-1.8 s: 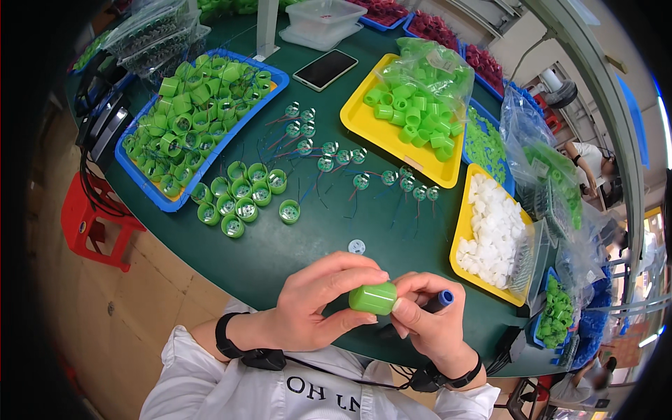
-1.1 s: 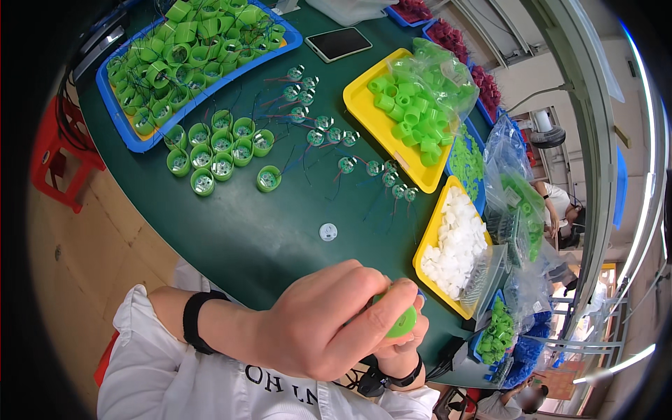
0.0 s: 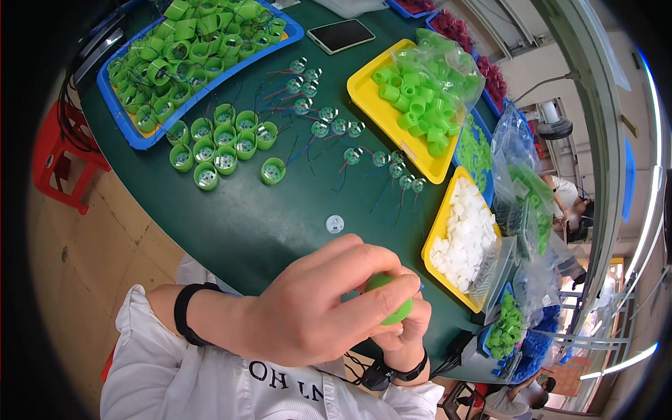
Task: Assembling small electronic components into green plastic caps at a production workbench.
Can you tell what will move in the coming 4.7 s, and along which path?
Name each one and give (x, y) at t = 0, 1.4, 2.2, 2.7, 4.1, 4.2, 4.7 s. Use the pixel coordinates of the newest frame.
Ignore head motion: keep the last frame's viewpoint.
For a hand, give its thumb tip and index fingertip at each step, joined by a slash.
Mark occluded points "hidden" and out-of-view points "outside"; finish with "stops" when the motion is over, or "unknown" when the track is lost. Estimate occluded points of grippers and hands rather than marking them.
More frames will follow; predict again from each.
green plastic cap: (392, 300) (357, 257) (367, 276) (327, 233) (329, 243) (335, 236) (342, 220)
black marker with blue end: (420, 288) (382, 322) (391, 313) (425, 306) (424, 270) (415, 273) (425, 278)
round circuit board with wires: hidden (393, 283) (389, 286) (417, 280) (388, 230) (382, 229) (388, 231)
small white plastic disc: (335, 224) (335, 224) (335, 224) (335, 224) (369, 221) (376, 215) (391, 213)
left hand: (395, 315)/(410, 280) (353, 277)/(341, 225) (365, 312)/(368, 252) (306, 205)/(324, 197) (356, 231)/(368, 214) (361, 222)/(372, 212) (377, 219)/(389, 208)
right hand: (402, 289)/(376, 284) (421, 282)/(399, 277) (405, 295)/(393, 281) (428, 291)/(426, 283) (399, 238)/(403, 229) (383, 241)/(395, 231) (397, 239)/(411, 230)

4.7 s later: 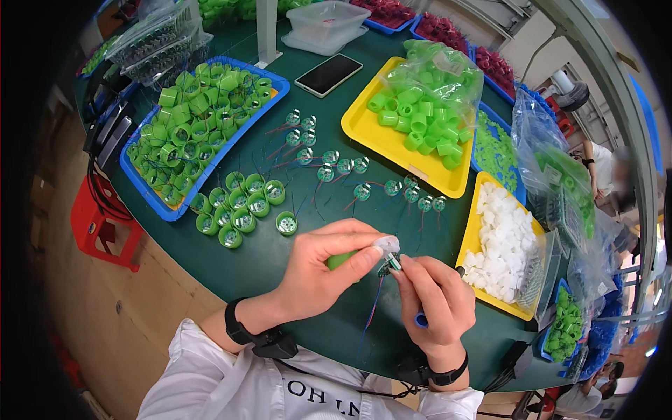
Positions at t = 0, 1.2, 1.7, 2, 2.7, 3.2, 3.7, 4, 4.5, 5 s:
green plastic cap: (341, 260) (337, 293) (345, 298) (337, 260) (339, 318) (322, 256) (356, 286) (365, 295) (375, 312) (392, 332)
black marker with blue end: (433, 304) (437, 304) (437, 302) (435, 303) (398, 336) (409, 333) (421, 328) (429, 327) (420, 330) (431, 305)
round circuit board with wires: (388, 264) (401, 278) (400, 276) (395, 267) (406, 290) (397, 299) (394, 300) (392, 304) hidden hidden
small white plastic disc: (386, 246) (391, 270) (392, 274) (387, 259) (405, 283) (394, 293) (385, 292) hidden hidden hidden
left hand: (374, 254)/(387, 240) (376, 279)/(392, 258) (377, 289)/(394, 263) (367, 271)/(386, 245) (376, 312)/(392, 294) (291, 224)/(337, 231) (355, 304)/(359, 251) (370, 320)/(368, 270) (379, 330)/(383, 280) (401, 334)/(395, 305)
right hand: (401, 269)/(408, 259) (406, 284)/(415, 272) (408, 290)/(411, 269) (399, 277)/(417, 255) (423, 301)/(397, 284) (412, 311)/(401, 292) (394, 315)/(400, 296) (384, 313)/(394, 298) (389, 323)/(388, 307) (426, 316)/(402, 306)

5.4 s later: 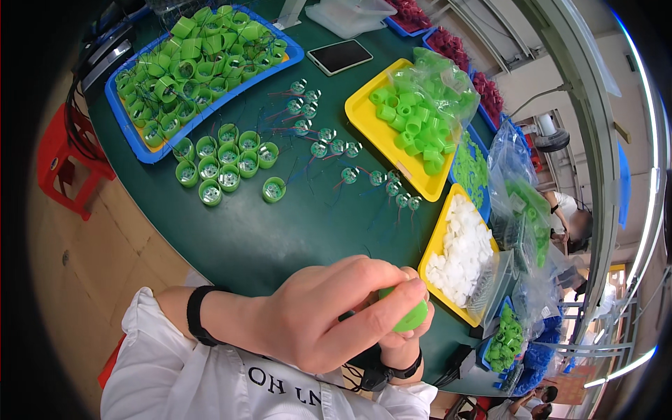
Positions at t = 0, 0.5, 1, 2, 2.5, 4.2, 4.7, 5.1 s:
green plastic cap: (405, 310) (402, 299) (393, 301) (354, 230) (369, 271) (350, 286) (345, 276) (352, 290)
black marker with blue end: (410, 301) (392, 313) (374, 326) (438, 320) (427, 323) (449, 340) (441, 346) (414, 350)
left hand: (401, 311)/(416, 283) (401, 306)/(409, 275) (383, 300)/(405, 274) (348, 211)/(368, 220) (370, 254)/(383, 277) (358, 287)/(355, 263) (345, 262)/(358, 275) (355, 261)/(367, 290)
right hand: (420, 304)/(397, 279) (407, 294)/(393, 272) (412, 281)/(382, 279) (512, 308)/(459, 308) (531, 384)/(454, 377) (524, 393)/(472, 382) (527, 390)/(472, 387) outside/(444, 402)

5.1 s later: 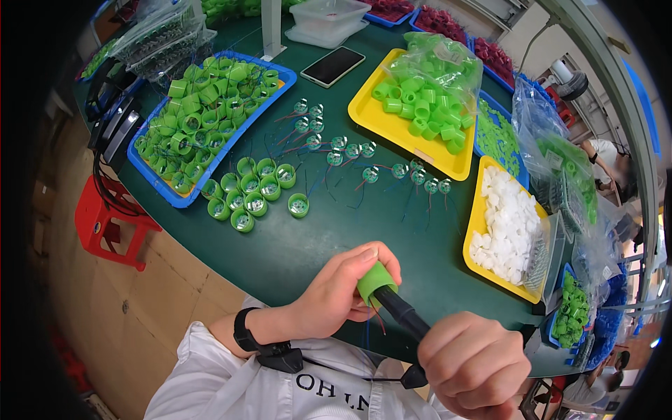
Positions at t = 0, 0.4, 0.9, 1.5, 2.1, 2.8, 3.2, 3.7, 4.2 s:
green plastic cap: (377, 285) (391, 273) (163, 95) hidden hidden hidden hidden hidden hidden
black marker with blue end: (430, 338) (417, 327) (497, 315) (537, 285) (504, 225) (479, 236) (455, 206) (444, 216) (476, 306)
green plastic cap: hidden hidden hidden hidden hidden (384, 213) (388, 219) (382, 215) (412, 249)
round circuit board with wires: (444, 187) (444, 187) (444, 187) (444, 187) (444, 187) (442, 211) (439, 212) (439, 215) (438, 262)
left hand: (374, 256)/(394, 282) (381, 247)/(398, 267) (180, 107)/(164, 89) (303, 107)/(304, 78) (414, 122)/(406, 105) (368, 185)/(403, 201) (367, 199)/(398, 195) (357, 199)/(393, 193) (399, 255)/(412, 221)
right hand: (529, 419)/(472, 395) (486, 382)/(449, 363) (569, 358)/(523, 358) (555, 304)/(544, 313) (488, 214)/(497, 228) (453, 227)/(453, 221) (442, 204)/(455, 213) (440, 218)/(449, 221) (438, 280)/(447, 277)

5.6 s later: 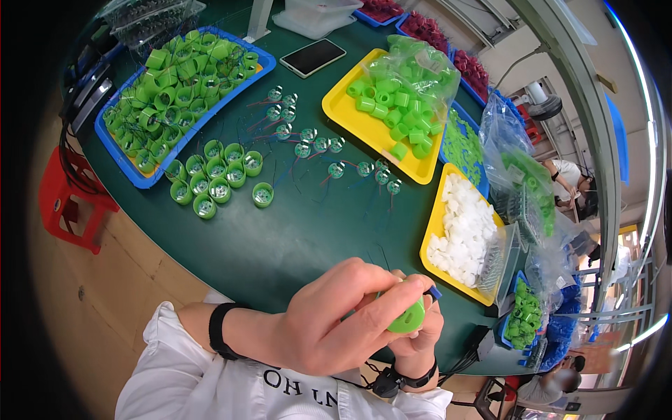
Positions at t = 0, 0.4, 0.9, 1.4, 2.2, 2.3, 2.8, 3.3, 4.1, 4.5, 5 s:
black marker with blue end: (432, 295) (429, 292) (396, 319) (441, 344) (398, 287) (408, 287) (454, 287) (440, 167) (435, 232) (418, 207) (422, 229)
green plastic cap: (404, 313) (405, 311) (355, 248) (371, 289) (353, 272) (355, 267) (344, 266) (257, 225) (244, 208) stops
green plastic cap: (399, 151) (399, 151) (399, 151) (399, 151) (399, 151) (399, 151) (399, 151) (399, 151) (336, 233) (340, 247) (336, 230)
round circuit board with wires: (394, 187) (394, 187) (394, 187) (394, 187) (394, 187) (394, 187) (394, 187) (394, 187) (394, 187) (393, 194) (388, 211)
left hand: (407, 320)/(420, 286) (398, 316)/(416, 286) (365, 258)/(365, 225) (373, 264)/(381, 293) (348, 252)/(354, 270) (353, 248)/(359, 267) (357, 271)/(342, 252) (256, 240)/(248, 212) (336, 227)/(358, 213) (325, 241)/(368, 219) (328, 217)/(355, 206)
right hand: (424, 301)/(391, 301) (403, 314)/(384, 293) (428, 277)/(406, 274) (551, 411)/(481, 394) (454, 293)/(418, 308) (465, 299)/(427, 313) (535, 284)/(491, 311) (427, 158)/(432, 161) (403, 207)/(411, 198) (401, 197)/(401, 186) (396, 219)/(397, 212)

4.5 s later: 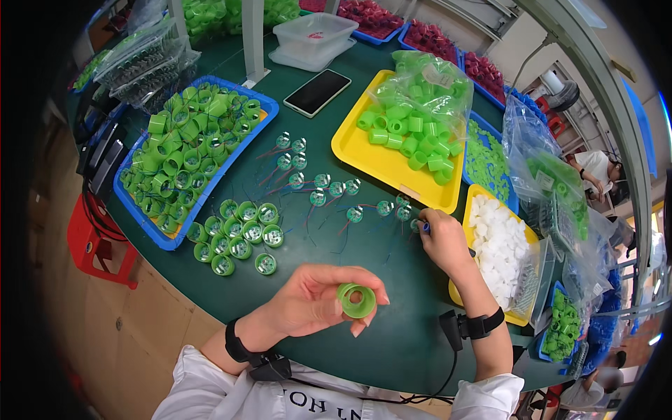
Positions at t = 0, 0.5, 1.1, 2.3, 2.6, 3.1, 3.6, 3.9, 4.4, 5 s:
black marker with blue end: (443, 237) (449, 262) (426, 330) (444, 340) (438, 340) (427, 341) (466, 391) (455, 381) (392, 333) (467, 350)
green plastic cap: (357, 300) (354, 279) (374, 289) (435, 355) (439, 349) (440, 334) (389, 294) (379, 308) (372, 306) (364, 291)
round circuit board with wires: (417, 226) (412, 245) (394, 296) hidden hidden hidden hidden (374, 315) (369, 307) (364, 298)
left hand: (333, 308)/(377, 280) (337, 281)/(367, 263) (379, 313)/(379, 278) (400, 372)/(406, 350) (399, 373)/(405, 349) (392, 347)/(392, 325) (371, 306)/(387, 290) (370, 297)/(386, 319) (366, 282)/(372, 310) (361, 268)/(367, 305)
right hand: (426, 228)/(424, 217) (421, 253)/(422, 246) (401, 306)/(397, 299) (422, 356)/(405, 344) (428, 359)/(407, 346) (417, 344)/(397, 335) (511, 404)/(477, 397) outside (439, 363)/(424, 363) (553, 363)/(498, 374)

